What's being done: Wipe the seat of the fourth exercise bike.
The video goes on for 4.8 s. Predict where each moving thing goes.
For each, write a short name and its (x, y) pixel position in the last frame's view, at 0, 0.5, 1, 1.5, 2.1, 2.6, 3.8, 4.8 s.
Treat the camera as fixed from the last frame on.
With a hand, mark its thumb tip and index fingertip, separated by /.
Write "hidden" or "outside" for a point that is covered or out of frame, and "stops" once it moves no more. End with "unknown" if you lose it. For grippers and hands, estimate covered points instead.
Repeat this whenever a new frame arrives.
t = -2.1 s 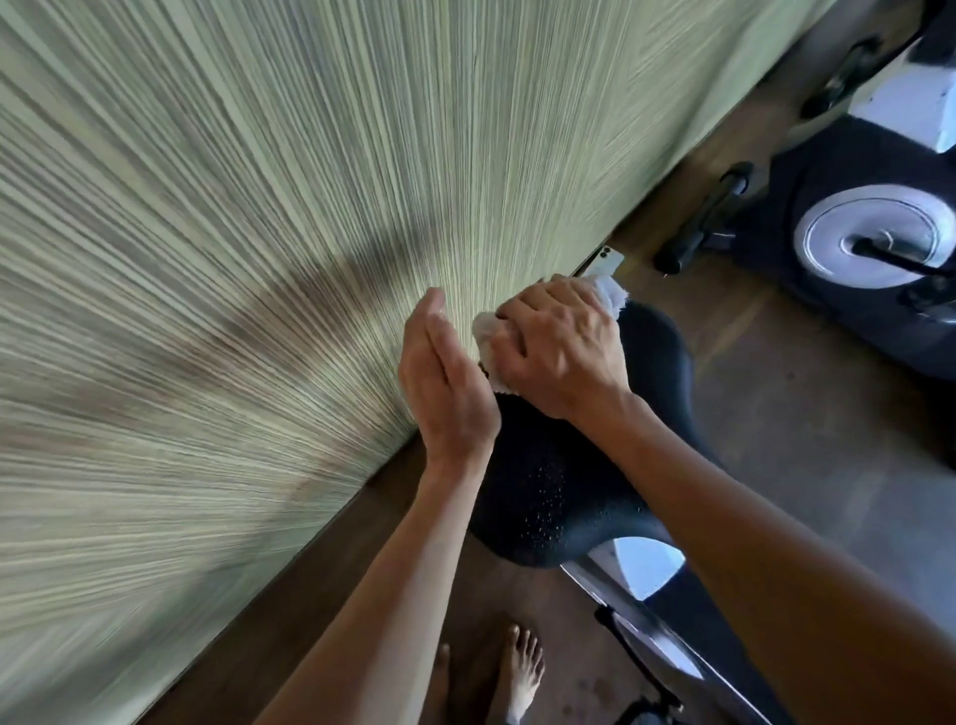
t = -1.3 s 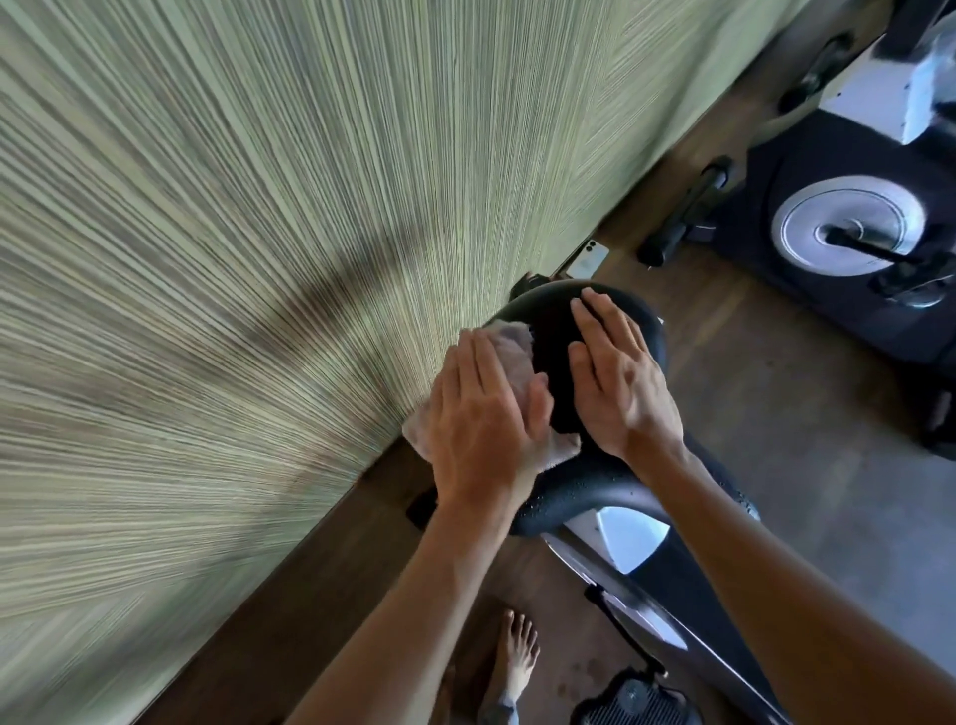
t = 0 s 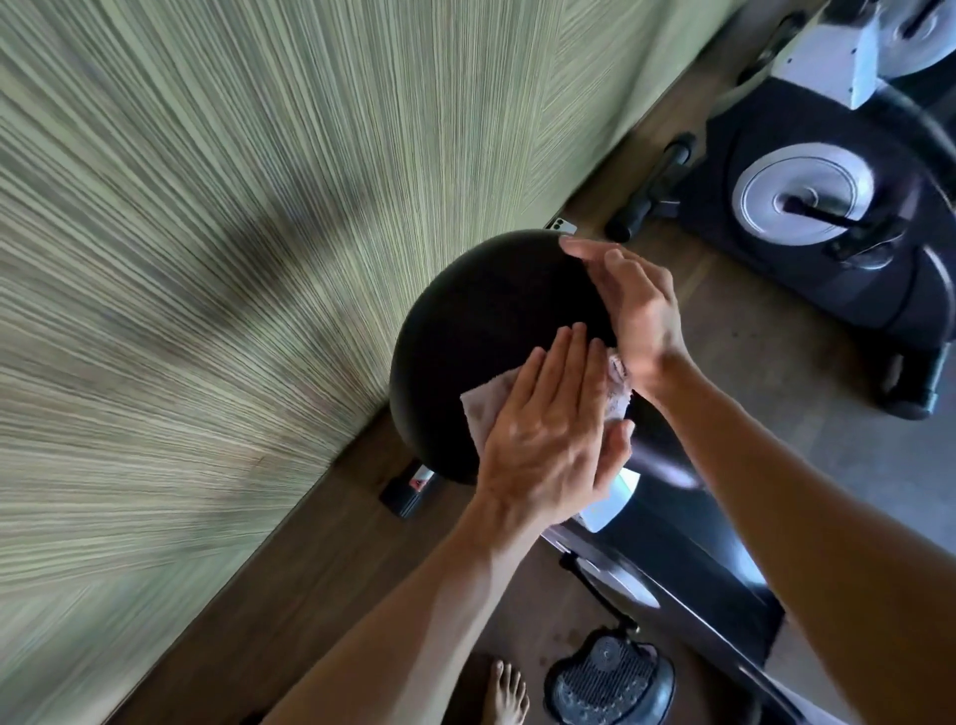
small pale grey cleaning cloth: (541, 410) (556, 325) (595, 414) (582, 391) (618, 362) (620, 399) (662, 461) (586, 427)
left hand: (615, 410)/(583, 343) (498, 286)/(487, 255) (514, 317)/(508, 275) (511, 322)/(505, 270) (514, 323)/(505, 268) (515, 318)/(510, 266) (506, 308)/(509, 272) (693, 447)/(651, 366)
right hand: (606, 262)/(564, 257) (500, 337)/(541, 266) (583, 415)/(618, 361) (551, 400)/(624, 344) (614, 332)/(637, 346) (609, 390)/(645, 367) (644, 483)/(678, 402) (723, 494)/(732, 414)

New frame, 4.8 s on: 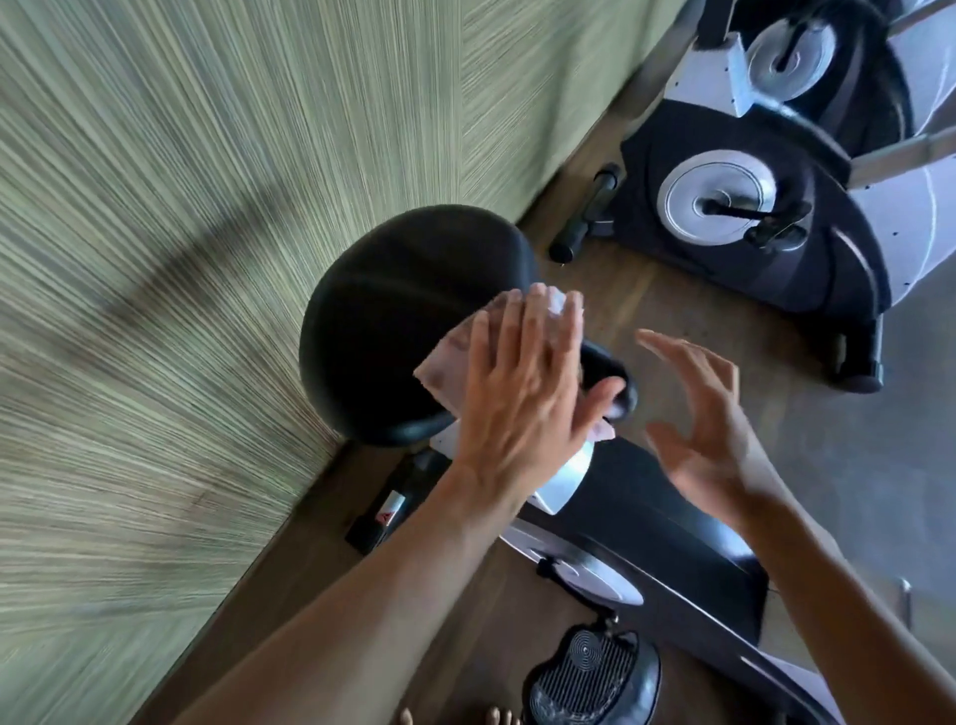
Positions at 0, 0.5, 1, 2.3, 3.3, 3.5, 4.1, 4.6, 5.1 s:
small pale grey cleaning cloth: (500, 366) (417, 362) (382, 371) (366, 260) (473, 221) (504, 233) (562, 339) (539, 345) (432, 327)
left hand: (603, 366)/(553, 297) (492, 349)/(468, 297) (423, 355)/(392, 308) (390, 226)/(371, 213) (519, 195)/(526, 219) (549, 229)/(547, 257) (637, 327)/(608, 346) (589, 401)/(589, 333) (487, 356)/(472, 290)
right hand: (649, 419)/(640, 334) (629, 354)/(588, 295) (443, 290)/(436, 252) (425, 281)/(431, 233) (432, 270)/(477, 244) (453, 275)/(489, 257) (646, 434)/(642, 388) (636, 401)/(632, 356) (529, 294)/(544, 268)

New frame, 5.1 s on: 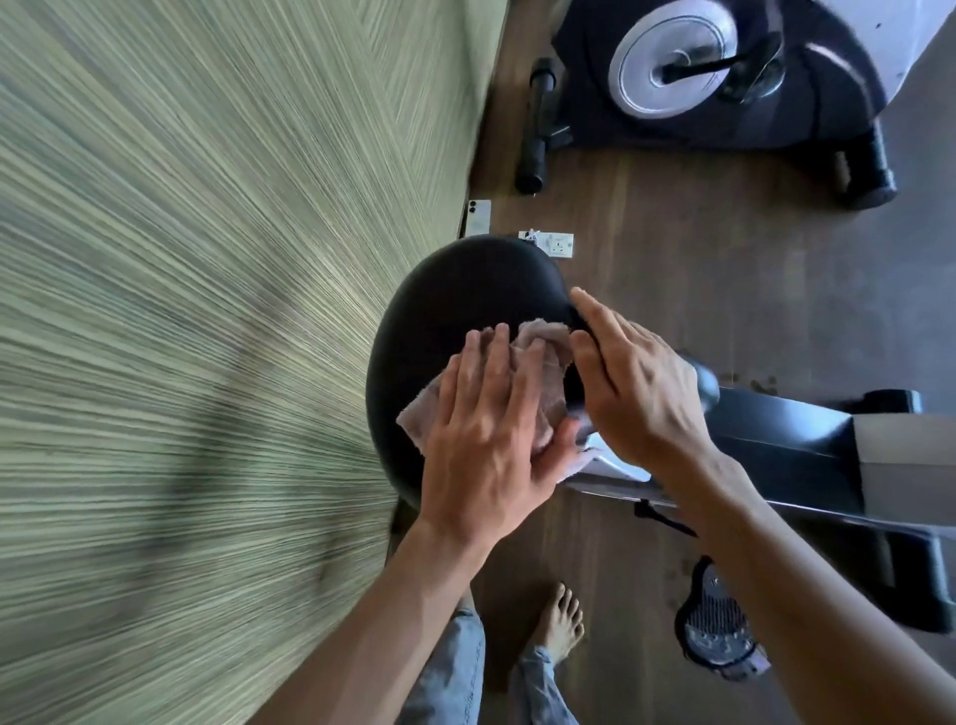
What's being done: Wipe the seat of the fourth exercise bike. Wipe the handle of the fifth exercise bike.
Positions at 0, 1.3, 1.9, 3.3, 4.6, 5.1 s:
small pale grey cleaning cloth: (500, 398) (464, 420) (466, 432) hidden hidden hidden
left hand: (568, 409)/(520, 341) (515, 440)/(499, 361) (554, 419)/(516, 405) unknown
right hand: (584, 331)/(580, 287) (569, 363)/(566, 314) (583, 417)/(560, 397) unknown

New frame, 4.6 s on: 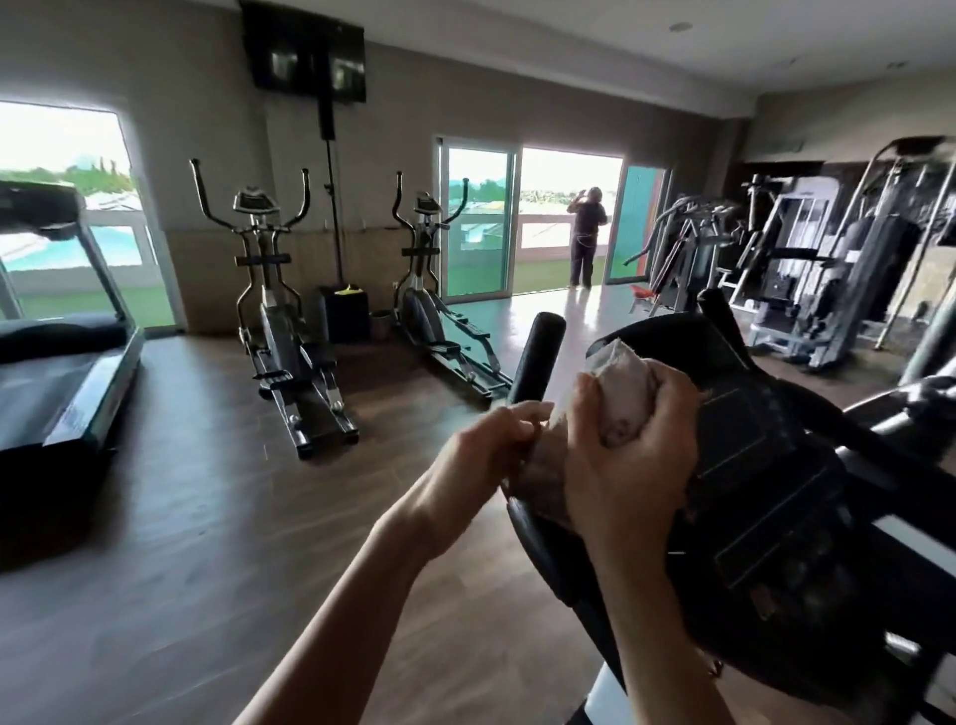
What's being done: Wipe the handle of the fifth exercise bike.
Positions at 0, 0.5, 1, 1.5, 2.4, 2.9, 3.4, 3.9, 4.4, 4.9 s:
small pale grey cleaning cloth: (595, 423) (536, 389) (498, 394) (527, 334) (503, 398) (515, 371) (531, 357) (533, 342) (512, 458) (504, 432)
left hand: (537, 429)/(568, 439) (530, 287)/(549, 301) (533, 300)/(561, 303) (539, 297)/(552, 321) (526, 298)/(548, 304) (531, 299)/(551, 302) (535, 311)/(562, 307) (536, 301)/(559, 313) (534, 308)/(562, 309) (548, 291)/(561, 330)
right hand: (585, 376)/(621, 369) (538, 340)/(597, 342) (486, 390)/(551, 343) (517, 322)/(578, 293) (500, 383)/(552, 368) (511, 357)/(562, 332) (521, 335)/(577, 318) (529, 316)/(561, 302) (499, 447)/(550, 409) (499, 420)/(562, 391)

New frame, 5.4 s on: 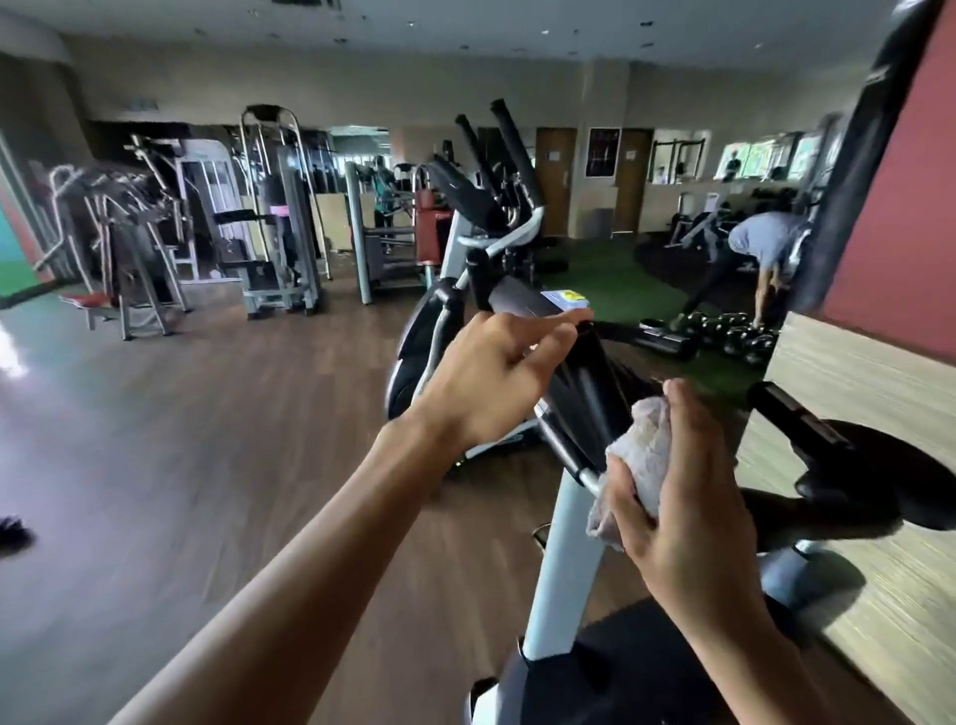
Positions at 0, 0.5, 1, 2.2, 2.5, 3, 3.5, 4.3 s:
small pale grey cleaning cloth: (638, 466) (601, 380) (586, 369) (713, 626) (642, 528) (740, 550) (732, 554) (772, 558)
left hand: (562, 323)/(585, 310) (559, 311)/(600, 311) (553, 301)/(597, 316) (531, 306)/(584, 307) (629, 403)/(601, 413) (703, 472)/(662, 498) (729, 492)/(661, 498) (716, 495)/(663, 490)
right hand: (616, 447)/(678, 382) (575, 367)/(635, 312) (566, 344)/(622, 308) (700, 606)/(782, 587) (634, 498)/(713, 457) (738, 528)/(751, 461) (755, 561)/(757, 486) (734, 549)/(798, 544)

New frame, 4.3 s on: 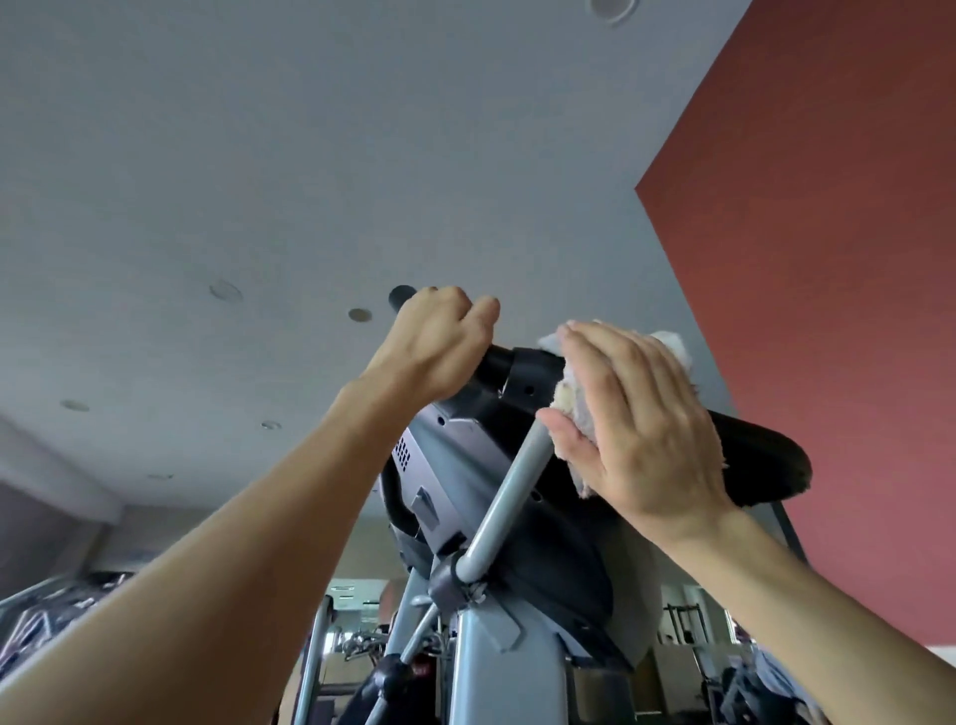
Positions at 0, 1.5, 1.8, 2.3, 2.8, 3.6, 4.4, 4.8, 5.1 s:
small pale grey cleaning cloth: (597, 396) (613, 422) (596, 409) (787, 478) (802, 498) (795, 497) (648, 421) (708, 441) (643, 419)
left hand: (488, 297)/(465, 347) (425, 308)/(444, 340) (490, 307)/(502, 339) (731, 388)/(681, 426) (793, 399)/(763, 442) (789, 396)/(760, 438) (587, 324)/(556, 374) (521, 326)/(483, 373) (530, 329)/(492, 362)
right hand: (551, 390)/(576, 324) (577, 417)/(599, 348) (555, 413)/(586, 326) (748, 461)/(814, 408) (767, 487)/(840, 450) (760, 489)/(836, 448) (609, 422)/(643, 331) (683, 441)/(702, 356) (610, 410)/(624, 339)

